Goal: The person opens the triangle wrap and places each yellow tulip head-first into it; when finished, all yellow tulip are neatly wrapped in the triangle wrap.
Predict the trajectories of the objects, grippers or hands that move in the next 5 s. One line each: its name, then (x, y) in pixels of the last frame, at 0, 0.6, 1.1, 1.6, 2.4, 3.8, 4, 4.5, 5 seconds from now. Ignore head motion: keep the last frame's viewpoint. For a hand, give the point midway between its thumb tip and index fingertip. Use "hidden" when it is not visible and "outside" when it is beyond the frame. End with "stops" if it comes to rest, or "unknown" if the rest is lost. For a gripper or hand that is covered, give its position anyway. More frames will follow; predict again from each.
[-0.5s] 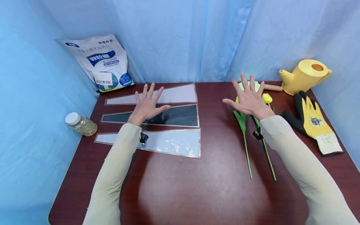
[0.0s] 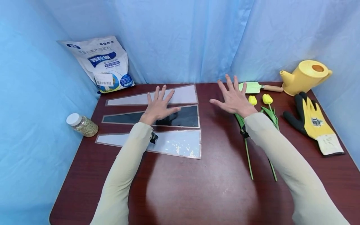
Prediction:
right hand: (217, 90) (206, 93) (206, 95) (206, 96) (205, 96) (198, 91) (198, 91) (193, 87) (192, 87)

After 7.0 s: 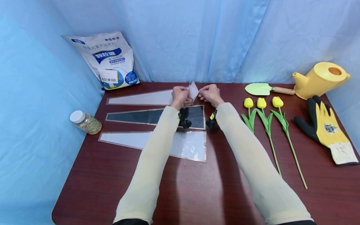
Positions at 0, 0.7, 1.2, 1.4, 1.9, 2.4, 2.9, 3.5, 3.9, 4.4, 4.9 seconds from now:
right hand: (202, 92) (203, 96) (204, 97) (203, 96) (205, 90) (220, 88) (240, 90) (272, 103) (287, 115) (289, 128) (290, 137)

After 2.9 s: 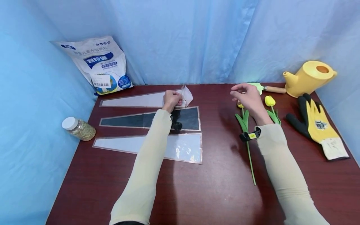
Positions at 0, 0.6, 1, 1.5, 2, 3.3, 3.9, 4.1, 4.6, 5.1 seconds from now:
yellow tulip with green stem: (277, 120) (277, 120) (277, 120) (277, 120) (277, 120) (286, 129) (286, 125) (286, 125) (285, 122) (287, 120)
right hand: (233, 91) (264, 103) (278, 114) (281, 126) (282, 135) (286, 132) (285, 126) (284, 124) (282, 120) (283, 118)

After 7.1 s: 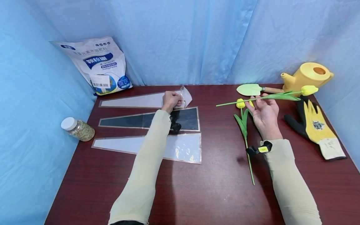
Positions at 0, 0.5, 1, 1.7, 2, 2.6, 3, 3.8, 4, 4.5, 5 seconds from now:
yellow tulip with green stem: (265, 97) (258, 93) (251, 89) (237, 86) (233, 87) (230, 88) (228, 87) (221, 87) (218, 87) (215, 87) (210, 88)
left hand: (185, 98) (185, 98) (185, 98) (185, 98) (185, 98) (185, 96) (189, 92) (191, 92) stops
right hand: (260, 97) (253, 92) (247, 89) (233, 86) (227, 87) (225, 88) (223, 86) (220, 85) stops

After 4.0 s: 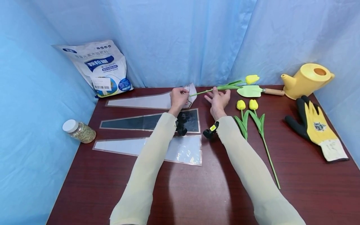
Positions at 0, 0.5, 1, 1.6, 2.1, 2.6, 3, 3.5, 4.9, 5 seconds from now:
yellow tulip with green stem: (218, 88) (215, 89) (210, 89) (204, 91) (200, 91) (198, 93) (196, 93) (194, 93) (188, 95) (188, 95)
left hand: (192, 93) (192, 93) (192, 92) (192, 92) (193, 92) (194, 91) (194, 91) (195, 91) (187, 87) (185, 88)
right hand: (219, 87) (221, 87) (220, 86) (217, 86) (213, 88) (215, 87) (213, 88) (211, 88) (207, 91) (207, 91)

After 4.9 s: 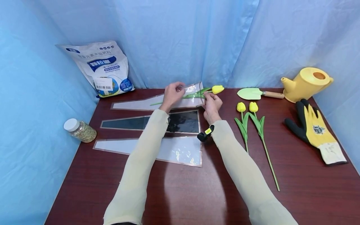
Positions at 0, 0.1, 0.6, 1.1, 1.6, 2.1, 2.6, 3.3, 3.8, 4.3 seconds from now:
yellow tulip with green stem: (189, 96) (189, 96) (189, 96) (190, 96) (185, 99) (183, 100) (181, 100) (179, 100) stops
left hand: (188, 88) (186, 89) (187, 98) stops
right hand: (208, 92) (208, 92) (209, 92) (210, 92) (220, 89) (218, 89) (214, 90) (209, 92) (208, 93) (201, 96)

